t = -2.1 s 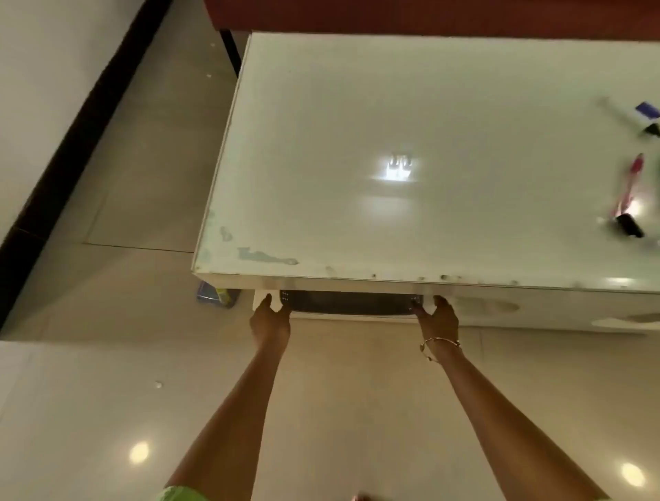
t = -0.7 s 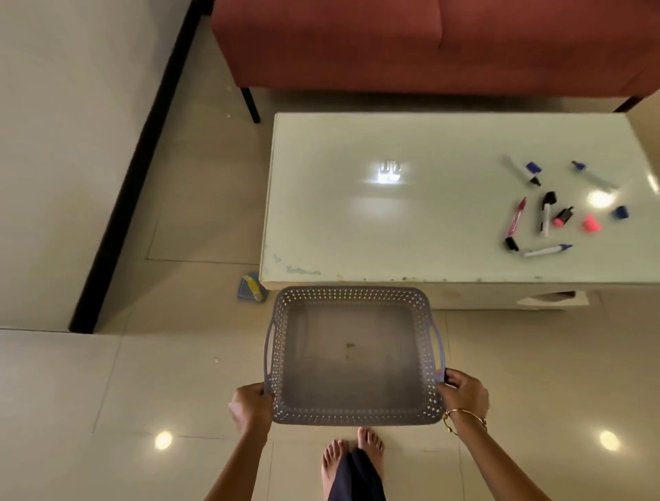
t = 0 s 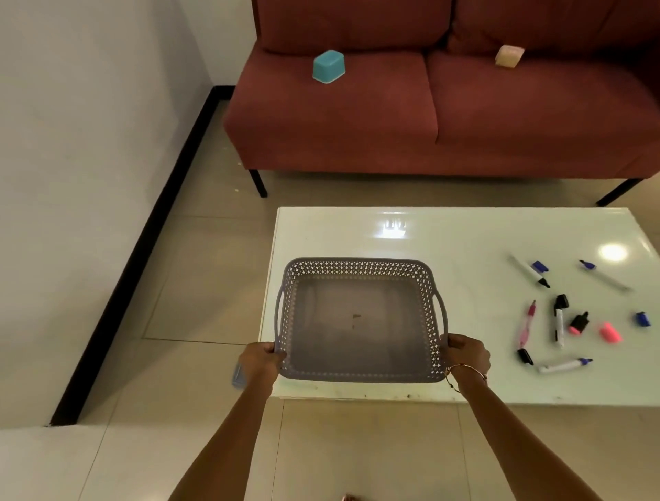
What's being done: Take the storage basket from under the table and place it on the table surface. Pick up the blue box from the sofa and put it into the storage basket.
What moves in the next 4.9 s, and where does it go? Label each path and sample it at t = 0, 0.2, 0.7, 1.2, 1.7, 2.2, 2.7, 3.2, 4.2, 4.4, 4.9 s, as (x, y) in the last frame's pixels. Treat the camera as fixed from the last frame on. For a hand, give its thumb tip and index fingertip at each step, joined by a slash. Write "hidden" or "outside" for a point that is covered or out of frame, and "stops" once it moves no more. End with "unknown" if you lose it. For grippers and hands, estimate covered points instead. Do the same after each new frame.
blue box with white lid: (329, 66) (329, 66) (329, 66) (329, 66) (329, 66) (329, 66) (329, 66) (329, 66) (321, 56) (320, 54) (317, 47)
left hand: (288, 352)/(287, 353) (293, 343)/(291, 344) (288, 349)/(278, 344) (268, 317)/(243, 283) (153, 233)/(139, 201) (161, 112)/(158, 87) (250, 33)/(249, 17) (299, 53)/(300, 40) (297, 56)/(296, 53) (295, 55)/(294, 53) (291, 46)/(290, 47)
right hand: (441, 340)/(441, 337) (434, 336)/(434, 331) (424, 331)/(443, 323) (295, 310)/(318, 271) (176, 233)/(210, 207) (195, 122)/(228, 111) (268, 32)/(295, 38) (324, 53)/(331, 73) (316, 54)/(331, 71) (315, 54)/(330, 68) (310, 47)/(326, 66)

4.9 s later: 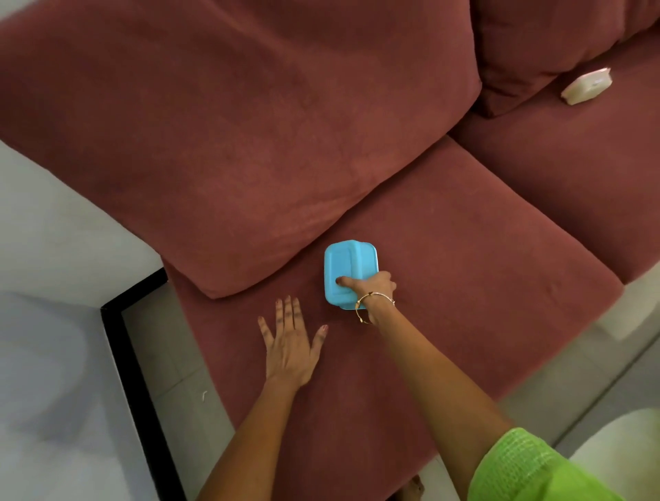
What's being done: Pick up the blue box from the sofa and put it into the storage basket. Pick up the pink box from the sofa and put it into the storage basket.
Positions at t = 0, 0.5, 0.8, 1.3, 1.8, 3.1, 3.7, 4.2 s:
blue box with white lid: (351, 273) outside outside outside outside outside stops
small pink box: (587, 86) (587, 86) (587, 86) (587, 86) (587, 86) (587, 86) (587, 86) (574, 91)
left hand: (323, 324)/(293, 297) (577, 407)/(553, 343) outside outside outside outside outside (580, 84)/(561, 65)
right hand: (335, 278)/(372, 279) outside outside outside outside outside outside (570, 101)/(574, 101)

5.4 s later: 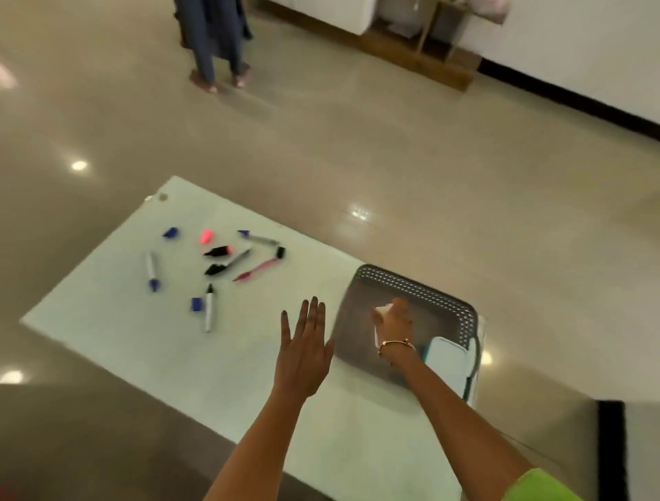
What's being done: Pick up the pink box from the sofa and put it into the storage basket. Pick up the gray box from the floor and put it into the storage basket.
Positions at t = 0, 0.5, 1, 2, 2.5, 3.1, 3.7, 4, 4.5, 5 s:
small pink box: (383, 315) (446, 314) (443, 327) (453, 327) stops
gray lidded box: hidden hidden hidden (499, 375) (499, 375) (460, 377) (528, 350) (571, 303) (459, 326) (406, 341)
left hand: (328, 340)/(317, 310) (391, 330)/(384, 308) (396, 326)/(388, 304) (575, 375)/(557, 342) (489, 380)/(479, 360) (444, 370)/(434, 373) (508, 360)/(494, 350) (540, 321)/(524, 296) (411, 357)/(381, 339) (377, 352)/(357, 332)
right hand: (370, 308)/(389, 308) (440, 325)/(452, 302) (447, 339)/(441, 310) (583, 372)/(580, 351) (505, 378)/(505, 370) (463, 374)/(467, 378) (524, 352)/(531, 346) (566, 313)/(577, 301) (444, 345)/(454, 342) (389, 375)/(391, 366)

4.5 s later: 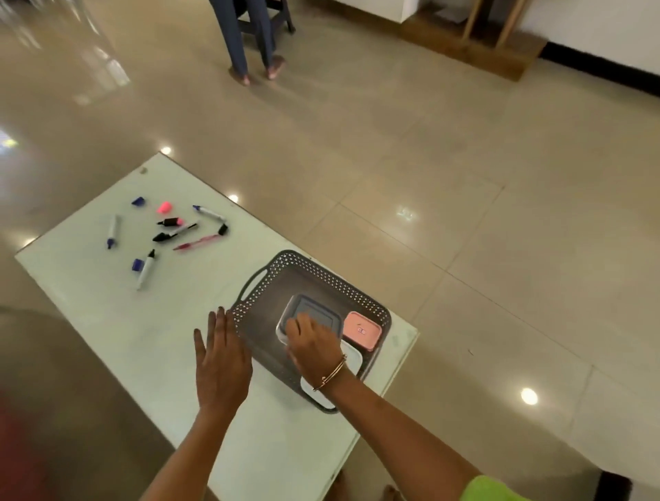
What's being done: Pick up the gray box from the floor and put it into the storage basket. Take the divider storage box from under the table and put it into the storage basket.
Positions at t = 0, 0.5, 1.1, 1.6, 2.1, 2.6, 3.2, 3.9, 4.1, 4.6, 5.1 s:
gray lidded box: (310, 320) (302, 333) (299, 331) (296, 337) stops
brown divider storage box: hidden hidden hidden hidden hidden hidden hidden (205, 207) (205, 207) (208, 200) (192, 121)
left hand: (240, 340)/(225, 317) (233, 332)/(226, 309) (250, 323)/(241, 303) (297, 331)/(275, 309) (331, 212)/(293, 214) (256, 150)/(222, 161) (202, 146)/(182, 164) (222, 202)/(225, 212) (213, 221)/(217, 231) (213, 207)/(221, 206) (208, 127)/(216, 126)
right hand: (287, 337)/(293, 334) (272, 363)/(271, 354) (268, 354)/(271, 340) (303, 337)/(311, 315) (359, 209)/(342, 188) (280, 139)/(261, 135) (189, 130)/(163, 137) (207, 189)/(208, 191) (199, 208)/(200, 210) (207, 202)/(209, 202) (202, 120)/(203, 119)

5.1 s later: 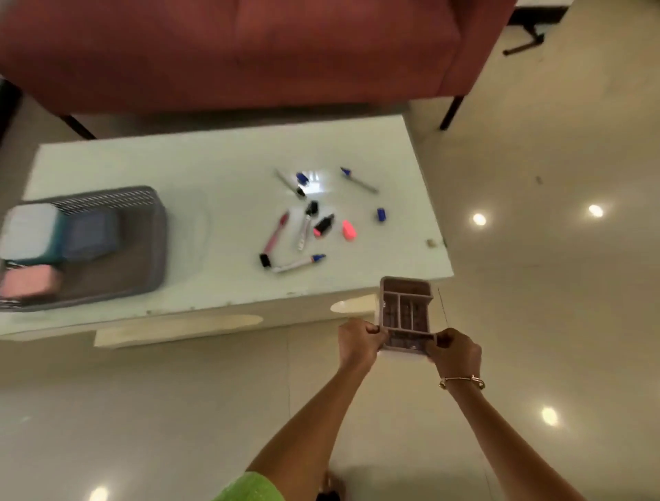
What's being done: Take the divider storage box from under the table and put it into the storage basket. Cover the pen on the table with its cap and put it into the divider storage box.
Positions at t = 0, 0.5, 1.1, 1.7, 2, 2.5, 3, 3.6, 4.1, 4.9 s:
brown divider storage box: (405, 314) (151, 231) (79, 248) (94, 257) (104, 255) stops
pink pen: (275, 233) (275, 233) (275, 233) (275, 233) (275, 233) (275, 233) (275, 233) (200, 182) (127, 238) (119, 235)
left hand: (387, 332)/(385, 347) (142, 262)/(138, 276) (60, 235)/(76, 237) (75, 237)/(89, 232) (82, 221)/(82, 195) (198, 215)/(195, 191) (251, 229)/(241, 224) (180, 212)/(168, 188) (68, 230)/(55, 217) (266, 267)/(263, 254)
right hand: (427, 342)/(430, 346) (181, 255)/(196, 263) (50, 261)/(63, 276) (69, 262)/(88, 278) (81, 228)/(114, 199) (239, 211)/(268, 199) (279, 217)/(291, 231) (199, 183)/(202, 183) (125, 238)/(128, 235) (313, 283)/(299, 268)

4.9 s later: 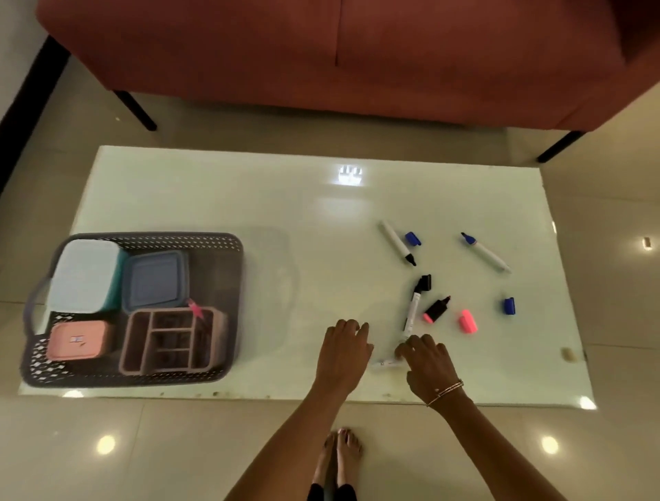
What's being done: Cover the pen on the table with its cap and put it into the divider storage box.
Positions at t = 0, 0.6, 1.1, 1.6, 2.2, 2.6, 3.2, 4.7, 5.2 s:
white marker with blue tip: (390, 363) (400, 359) (460, 347) (529, 291) (454, 303) (440, 306) (395, 318) (208, 329) (208, 329)
blue marker cap: (508, 306) (508, 306) (508, 306) (470, 306) (408, 305) (373, 309) (355, 331) (208, 315) (208, 315)
left hand: (369, 367)/(364, 347) (365, 329)/(359, 318) (379, 342)/(366, 334) (364, 314)/(354, 314) (410, 324)/(420, 317) (377, 322)/(373, 307) (354, 337)/(360, 326) (319, 350)/(312, 338) (375, 347)/(365, 341)
right hand: (423, 395)/(405, 370) (417, 369)/(410, 363) (443, 348)/(446, 336) (508, 309)/(509, 302) (406, 308)/(433, 307) (456, 290)/(412, 293) (402, 302)/(379, 319) (244, 303)/(238, 290) (411, 297)/(433, 307)

